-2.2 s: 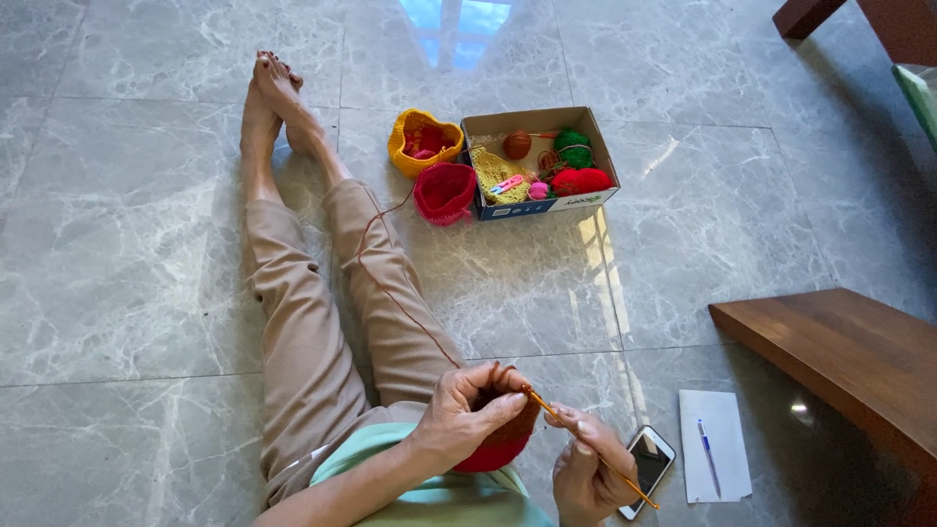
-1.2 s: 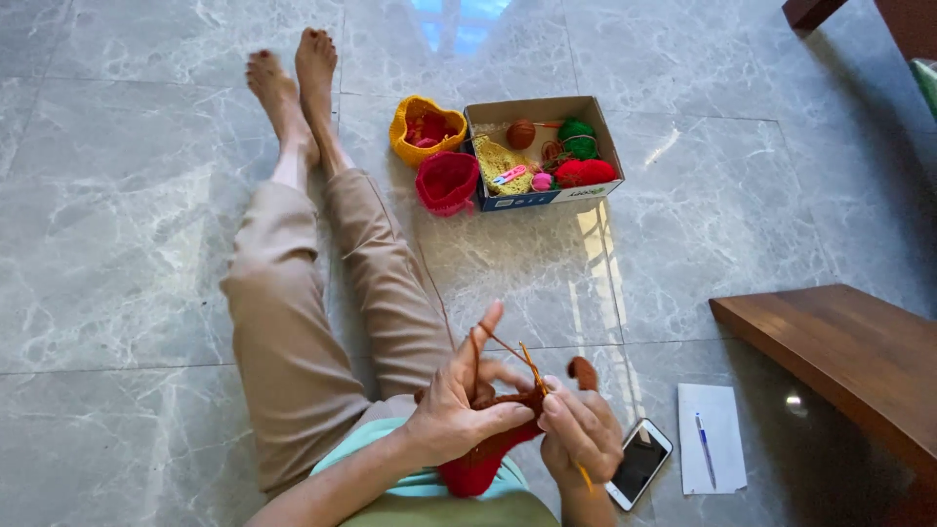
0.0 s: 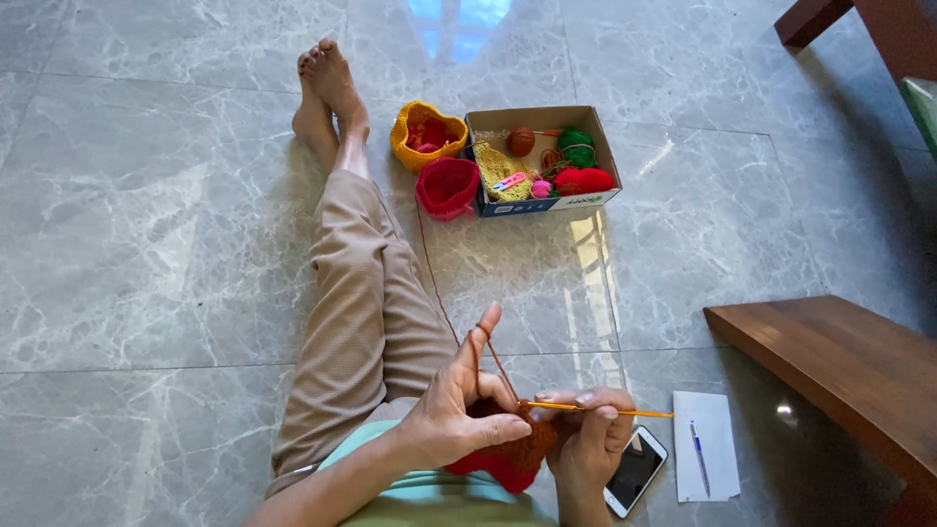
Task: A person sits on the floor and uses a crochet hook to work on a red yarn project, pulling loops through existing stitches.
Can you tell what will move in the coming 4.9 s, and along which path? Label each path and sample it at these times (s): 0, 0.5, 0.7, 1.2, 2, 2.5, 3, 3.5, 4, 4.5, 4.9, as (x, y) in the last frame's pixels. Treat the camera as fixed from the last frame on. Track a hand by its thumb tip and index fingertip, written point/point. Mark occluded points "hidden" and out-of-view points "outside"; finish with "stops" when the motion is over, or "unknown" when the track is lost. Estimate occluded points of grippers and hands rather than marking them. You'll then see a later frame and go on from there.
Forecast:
orange crochet hook: (597, 408) (592, 415) (569, 405) (577, 421) (565, 449) (597, 439) (550, 433) (598, 433) (546, 423) (601, 426) (589, 410)
red and brown crochet piece: (509, 448) (500, 457) (508, 442) (500, 433) (505, 421) (486, 425) (494, 422) (473, 431) (496, 431) (477, 437) (504, 441)
left hand: (519, 429)/(498, 307) (507, 431)/(523, 328) (529, 427)/(522, 320) (517, 425)/(509, 324) (504, 399)/(498, 327) (500, 406)/(510, 347) (523, 430)/(521, 347) (496, 410)/(510, 374) (522, 414)/(516, 336) (493, 412)/(507, 389) (520, 427)/(543, 364)
right hand: (612, 413)/(591, 404) (618, 414)/(593, 409) (580, 406)/(557, 399) (562, 403)/(564, 399) (550, 437)/(553, 430) (610, 456)/(593, 434) (533, 421)/(531, 407) (607, 444)/(590, 423) (537, 415)/(536, 408) (611, 436)/(593, 417) (592, 410)/(576, 404)

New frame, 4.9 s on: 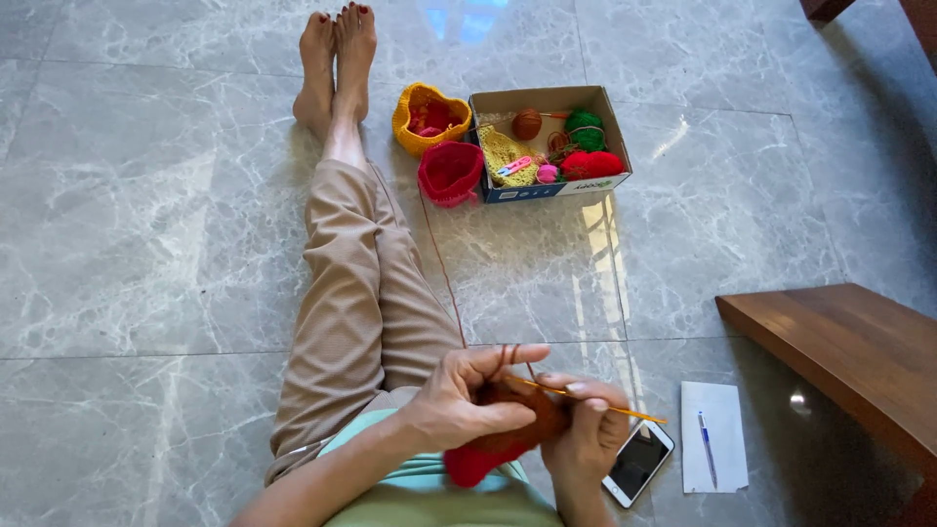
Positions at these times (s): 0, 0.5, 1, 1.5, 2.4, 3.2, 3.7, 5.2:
orange crochet hook: (591, 401) (604, 457) (625, 478) (572, 429) (602, 399) (588, 434) (570, 437) (560, 411)
red and brown crochet piece: (505, 432) (530, 467) (531, 476) (506, 432) (496, 439) (487, 430) (502, 426) (499, 437)
left hand: (521, 418)/(545, 355) (505, 372)/(527, 344) (435, 443)/(460, 446) (526, 418)/(499, 296) (509, 402)/(520, 331) (516, 408)/(529, 340) (522, 408)/(521, 327) (526, 422)/(540, 346)
right hand: (595, 401)/(579, 395) (632, 450)/(601, 455) (650, 479)/(619, 480) (556, 411)/(555, 404) (630, 401)/(604, 397) (596, 452)/(583, 425) (557, 422)/(561, 414) (561, 415)/(547, 404)

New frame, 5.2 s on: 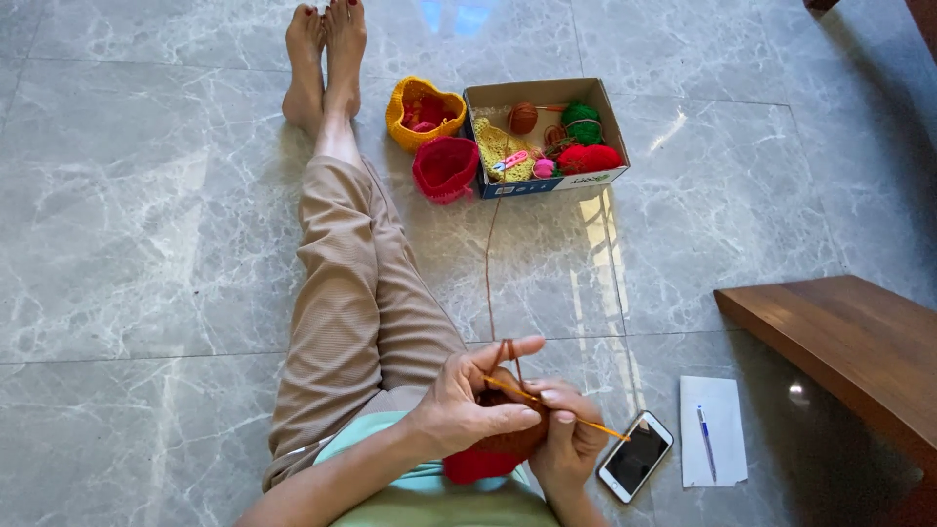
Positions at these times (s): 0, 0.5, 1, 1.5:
orange crochet hook: (559, 410) (555, 420) (600, 418) (577, 399)
left hand: (525, 422)/(539, 345) (533, 414)/(532, 330) (508, 407)/(527, 356) (527, 419)/(533, 389)
right hand: (560, 414)/(546, 402) (548, 411)/(549, 404) (616, 431)/(598, 408) (600, 405)/(575, 396)

